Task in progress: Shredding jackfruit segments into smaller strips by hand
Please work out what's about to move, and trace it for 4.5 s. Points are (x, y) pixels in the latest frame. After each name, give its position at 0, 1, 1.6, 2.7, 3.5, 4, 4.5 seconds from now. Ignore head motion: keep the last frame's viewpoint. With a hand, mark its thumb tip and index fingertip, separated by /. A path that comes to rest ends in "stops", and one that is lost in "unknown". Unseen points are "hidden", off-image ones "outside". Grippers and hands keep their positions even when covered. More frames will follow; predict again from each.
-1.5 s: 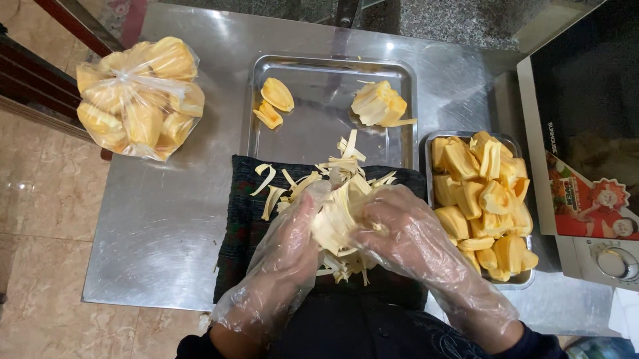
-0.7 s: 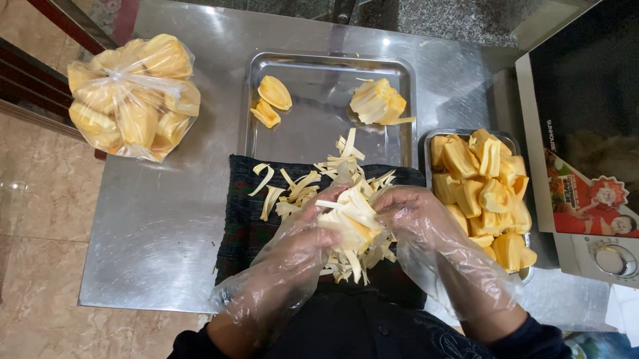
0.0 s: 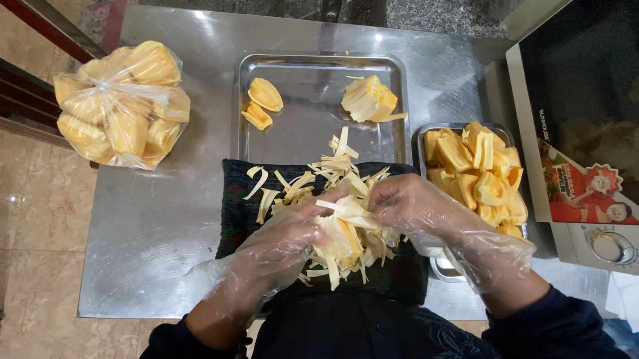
jackfruit segment with pale fibrous strands: (341, 231) (341, 218) (331, 230) (332, 241) (347, 217) (345, 204) (346, 204)
left hand: (327, 238)/(351, 204) (343, 217)/(321, 169) (336, 210)/(348, 216) (331, 248)/(328, 158) (341, 208)/(358, 193) (340, 202)/(345, 187) (356, 212)/(347, 198)
right hand: (375, 217)/(371, 213) (383, 203)/(377, 202) (375, 196)/(371, 163) (399, 178)/(395, 170) (372, 201)/(372, 151) (363, 204)/(365, 192) (364, 207)/(362, 198)

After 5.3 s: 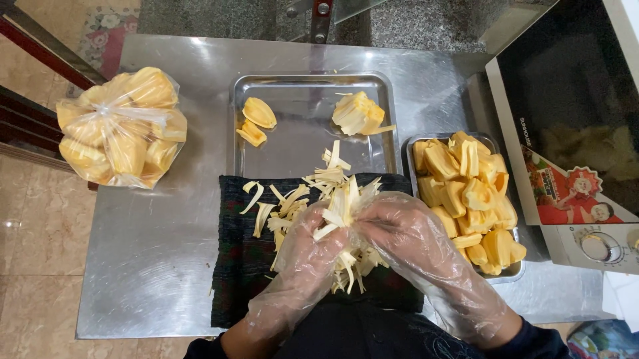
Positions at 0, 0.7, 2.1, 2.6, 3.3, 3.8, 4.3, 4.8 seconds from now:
jackfruit segment with pale fibrous strands: (341, 217) (348, 223) (343, 218) (299, 211) (314, 216) (317, 218) (319, 220) (323, 214)
small bunch of yellow jackfruit strips: hidden hidden (379, 204) (500, 177) (527, 167) (537, 180) (476, 164) (476, 167)
left hand: (352, 229)/(344, 206) (361, 241)/(362, 211) (344, 226)/(340, 213) (306, 220)/(313, 210) (318, 223)/(330, 219) (316, 224)/(326, 215) (317, 226)/(329, 213) (318, 220)/(329, 225)
right hand: (356, 225)/(355, 221) (358, 225)/(357, 221) (379, 221)/(374, 215) (492, 202)/(491, 199) (529, 177)/(531, 173) (558, 187)/(564, 217) (494, 157)/(479, 159) (571, 163)/(560, 153)

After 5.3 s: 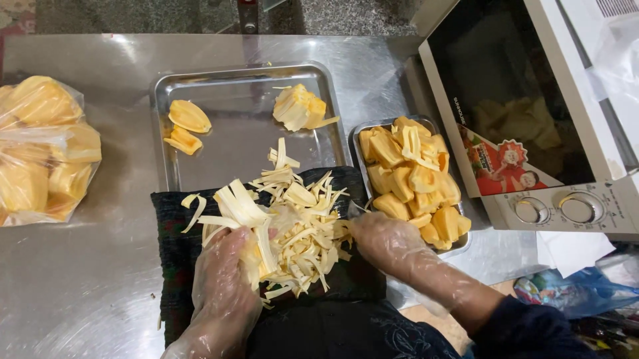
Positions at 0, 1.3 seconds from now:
jackfruit segment with pale fibrous strands: (250, 225) (271, 235)
left hand: (243, 234)/(269, 232) (273, 259)/(289, 218)
right hand: (374, 235)/(350, 210) (293, 233)/(280, 207)

